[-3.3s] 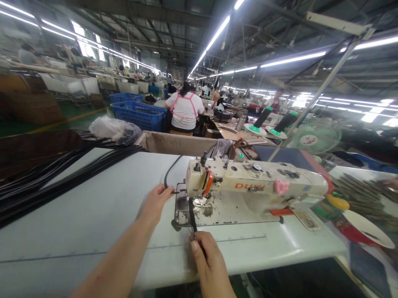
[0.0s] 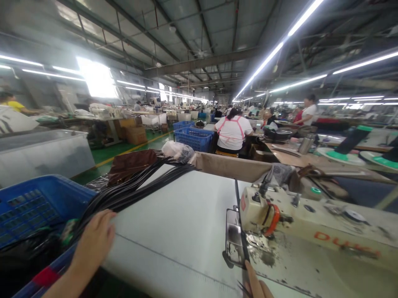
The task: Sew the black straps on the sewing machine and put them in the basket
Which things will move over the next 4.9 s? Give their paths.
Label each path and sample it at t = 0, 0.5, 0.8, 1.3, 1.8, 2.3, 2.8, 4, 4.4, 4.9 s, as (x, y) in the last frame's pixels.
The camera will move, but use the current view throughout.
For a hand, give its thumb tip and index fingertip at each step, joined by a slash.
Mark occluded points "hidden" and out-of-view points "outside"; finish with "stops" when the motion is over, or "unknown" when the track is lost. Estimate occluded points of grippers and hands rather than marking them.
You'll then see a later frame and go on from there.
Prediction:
black strap: hidden (246, 247) (247, 251) (251, 269) (248, 259) (246, 247) (245, 238) hidden (228, 192) (225, 197)
left hand: (112, 223)/(116, 216) (230, 259)/(240, 249) (239, 271)/(249, 259) (244, 288)/(248, 257) (247, 292)/(248, 256) (246, 288)/(249, 258) (245, 271)/(247, 249) (241, 226)/(248, 223) (237, 230)/(240, 228) (234, 233)/(235, 235)

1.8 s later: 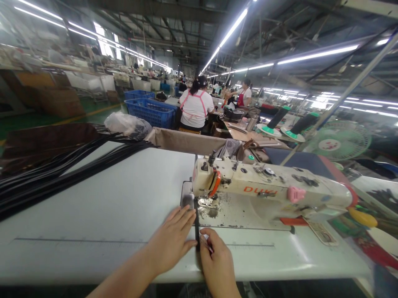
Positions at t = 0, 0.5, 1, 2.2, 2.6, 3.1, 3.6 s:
black strap: (197, 217) (196, 209) (196, 202) hidden (184, 165) (180, 170) (178, 175)
small thread snips: (207, 243) (207, 245) (207, 247) (208, 248) (207, 249) stops
left hand: (195, 240)/(198, 215) (194, 238)/(198, 216) (195, 226)/(197, 209) (195, 192)/(201, 189) (191, 196)/(195, 194) (188, 199)/(190, 200) (188, 211)/(191, 211)
right hand: (204, 237)/(199, 234) (203, 240)/(199, 237) (204, 241)/(199, 240) (208, 250)/(200, 245) stops

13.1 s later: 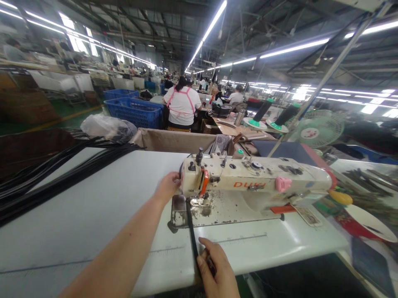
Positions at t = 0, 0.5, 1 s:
black strap: (182, 166) (156, 172) (134, 185)
black strap: (192, 228) (190, 221) (188, 213)
small thread snips: (210, 262) (193, 253) (165, 227)
left hand: (183, 180)/(183, 180) (164, 187)/(162, 190) (142, 217)/(141, 215)
right hand: (202, 255)/(199, 241) (187, 250)/(183, 247) (165, 218)/(159, 234)

